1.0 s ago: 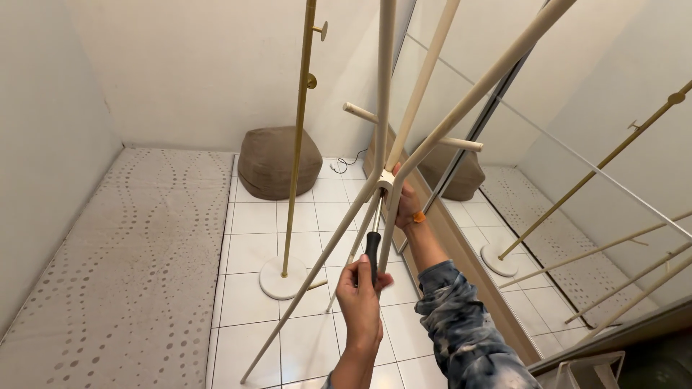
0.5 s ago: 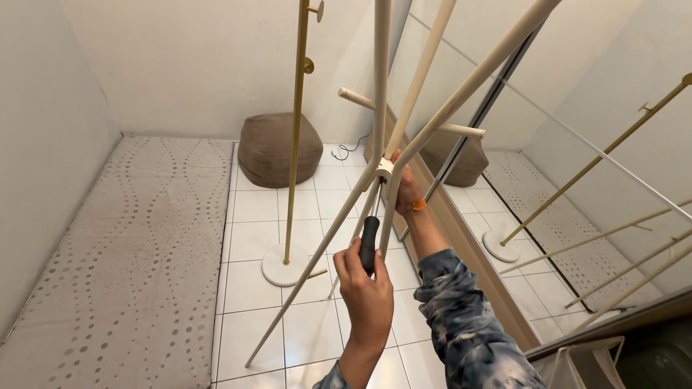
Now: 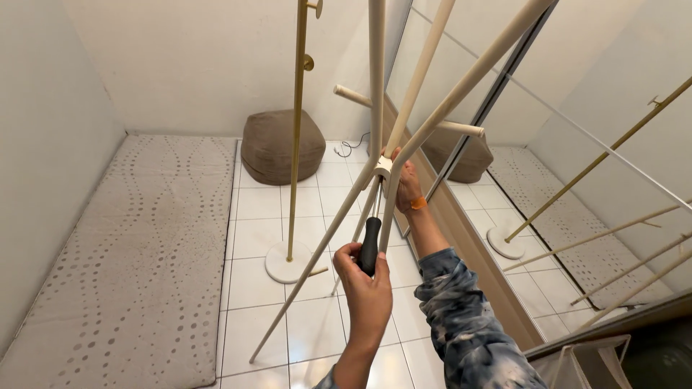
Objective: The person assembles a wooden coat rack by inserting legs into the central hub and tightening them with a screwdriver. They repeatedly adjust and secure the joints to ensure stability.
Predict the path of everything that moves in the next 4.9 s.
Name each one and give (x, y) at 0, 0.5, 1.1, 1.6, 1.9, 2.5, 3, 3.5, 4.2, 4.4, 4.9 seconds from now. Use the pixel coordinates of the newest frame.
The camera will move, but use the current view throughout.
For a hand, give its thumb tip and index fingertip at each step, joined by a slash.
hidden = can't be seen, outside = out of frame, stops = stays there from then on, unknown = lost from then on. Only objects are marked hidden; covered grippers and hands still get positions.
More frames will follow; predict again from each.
black-handled screwdriver: (373, 228) (368, 222) (363, 222) (364, 224) (367, 226) (367, 233) (365, 232) (363, 233) (361, 236) (364, 235) (357, 237)
left hand: (380, 245)/(359, 244) (375, 238)/(351, 233) (367, 242)/(349, 237) (368, 242)/(347, 237) (350, 242)/(366, 246) (348, 241)/(370, 254) (348, 247)/(363, 256) (361, 246)/(358, 242) (347, 250)/(360, 253) (340, 249)/(363, 249) (336, 249)/(364, 253)
right hand: (394, 154)/(382, 155) (388, 157)/(384, 158) (398, 153)/(380, 150) (398, 155)/(384, 153) (394, 162)/(381, 153) (388, 169)/(380, 154) (389, 168)/(379, 158) (386, 170)/(377, 161) (387, 171)/(374, 163) (386, 172)/(375, 165) (379, 171)/(368, 159)

